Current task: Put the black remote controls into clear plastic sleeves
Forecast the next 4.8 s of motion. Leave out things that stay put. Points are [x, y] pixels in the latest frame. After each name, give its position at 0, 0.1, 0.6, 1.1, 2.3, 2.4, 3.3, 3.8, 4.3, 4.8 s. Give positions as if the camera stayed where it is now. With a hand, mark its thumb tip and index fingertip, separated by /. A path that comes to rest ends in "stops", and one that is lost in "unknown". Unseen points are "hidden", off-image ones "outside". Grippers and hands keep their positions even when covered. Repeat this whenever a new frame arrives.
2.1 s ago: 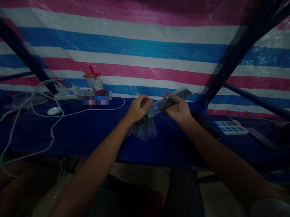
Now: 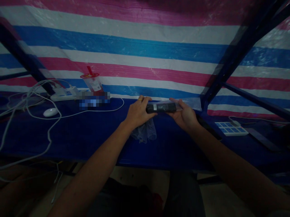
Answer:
long black remote control: [159, 108] [158, 108] [144, 93] [160, 103] [162, 107] [162, 108] [162, 108] [162, 107] stops
clear plastic sleeve: [179, 105] [179, 106] [187, 102] [177, 108] [179, 110] [179, 111] [179, 111] [180, 111] stops
black battery cover: hidden hidden hidden hidden hidden hidden hidden [151, 107] [147, 101] [144, 102]
left hand: [156, 114]/[151, 101] [155, 114]/[151, 101] [145, 100]/[138, 98] [157, 111]/[149, 102] [155, 105]/[151, 106] [155, 105]/[150, 107] [154, 106]/[150, 107] [157, 114]/[154, 104] [149, 97]/[149, 104] [144, 94]/[146, 103]
right hand: [179, 98]/[169, 99] [181, 98]/[172, 98] [195, 98]/[186, 95] [181, 97]/[169, 100] [171, 103]/[169, 103] [170, 103]/[169, 104] [170, 104]/[170, 104] [173, 103]/[173, 103] stops

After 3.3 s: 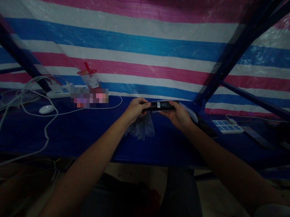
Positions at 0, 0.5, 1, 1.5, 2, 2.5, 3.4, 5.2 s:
long black remote control: [160, 105] [161, 105] [162, 105] [163, 105] [162, 106] [161, 106] [162, 104] [142, 101]
black battery cover: hidden [150, 105] [146, 99] [143, 99] [143, 99] [149, 106] hidden hidden
left hand: [153, 103]/[148, 105] [155, 111]/[153, 101] [147, 95]/[148, 101] [143, 92]/[145, 101] [144, 92]/[144, 99] [156, 110]/[154, 103] [150, 101]/[151, 101] [130, 98]/[132, 98]
right hand: [169, 101]/[168, 102] [171, 101]/[171, 101] [172, 100]/[171, 101] [173, 101]/[171, 102] [172, 101]/[171, 102] [172, 101]/[171, 102] [172, 100]/[171, 101] [176, 100]/[171, 99]

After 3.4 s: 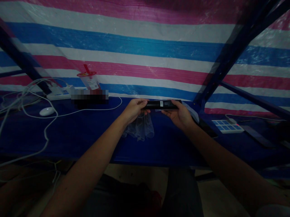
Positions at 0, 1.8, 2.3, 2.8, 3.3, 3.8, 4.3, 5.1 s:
long black remote control: [161, 105] [142, 102] [141, 101] [145, 102] [156, 103] [160, 104] [162, 106] [173, 103]
clear plastic sleeve: [178, 108] [179, 105] [181, 105] [180, 105] [180, 102] [175, 105] [182, 109] [185, 104]
left hand: [149, 102]/[150, 102] [129, 99]/[131, 99] [127, 97]/[128, 97] [132, 98]/[134, 98] [143, 100]/[141, 100] [150, 100]/[148, 101] [152, 104]/[148, 100] [154, 105]/[149, 106]
right hand: [171, 100]/[170, 101] [175, 100]/[170, 99] [176, 102]/[174, 100] [173, 101]/[170, 99] [171, 100]/[172, 96] [159, 107]/[164, 95] [155, 107]/[158, 99] [156, 106]/[158, 98]

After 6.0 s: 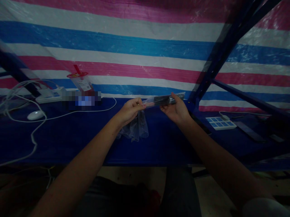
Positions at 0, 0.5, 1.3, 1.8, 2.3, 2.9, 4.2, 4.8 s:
long black remote control: [168, 100] [159, 115] [151, 118] stops
clear plastic sleeve: [164, 101] [160, 117] [152, 121] stops
left hand: [146, 107]/[140, 107] [128, 101]/[127, 104] [124, 107]/[122, 109] [123, 108]/[121, 110] [86, 119]/[79, 119] [81, 113]/[72, 109] [83, 115]/[81, 117] [127, 104]/[128, 105]
right hand: [171, 94]/[169, 96] [155, 110]/[155, 106] [164, 105]/[161, 106] [162, 108]/[160, 110] stops

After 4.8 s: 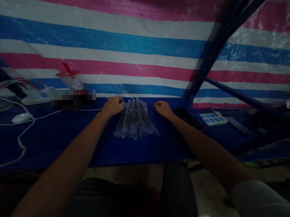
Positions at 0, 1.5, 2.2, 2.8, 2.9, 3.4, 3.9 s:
left hand: [122, 103]/[124, 105] [119, 106]/[116, 109] [123, 107]/[123, 106] [130, 111]/[130, 103] [129, 111]/[130, 103] [133, 115]/[128, 108] [127, 110]/[122, 104]
right hand: [156, 106]/[154, 108] [159, 100]/[160, 103] [152, 100]/[150, 97] [147, 105]/[150, 94] [147, 106]/[150, 95] [146, 107]/[147, 101] [140, 112]/[138, 108]

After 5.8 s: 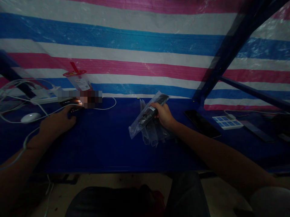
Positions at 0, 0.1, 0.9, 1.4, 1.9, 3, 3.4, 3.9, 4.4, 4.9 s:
black remote control with white label: [153, 110] [153, 110] [153, 110] [155, 105] [158, 101] [154, 91] [149, 97] [151, 102] [138, 92] [155, 104]
clear plastic sleeve: [148, 115] [147, 115] [147, 115] [151, 107] [157, 102] [157, 83] [162, 78] [172, 92] [178, 98] [176, 99]
right hand: [151, 104]/[152, 106] [151, 104]/[152, 106] [151, 104]/[152, 107] [155, 97]/[156, 102] [158, 94]/[159, 98] [165, 55]/[156, 66] [179, 52]/[162, 61] [167, 91]/[166, 91] [178, 96]/[173, 96] [167, 99]/[160, 98]

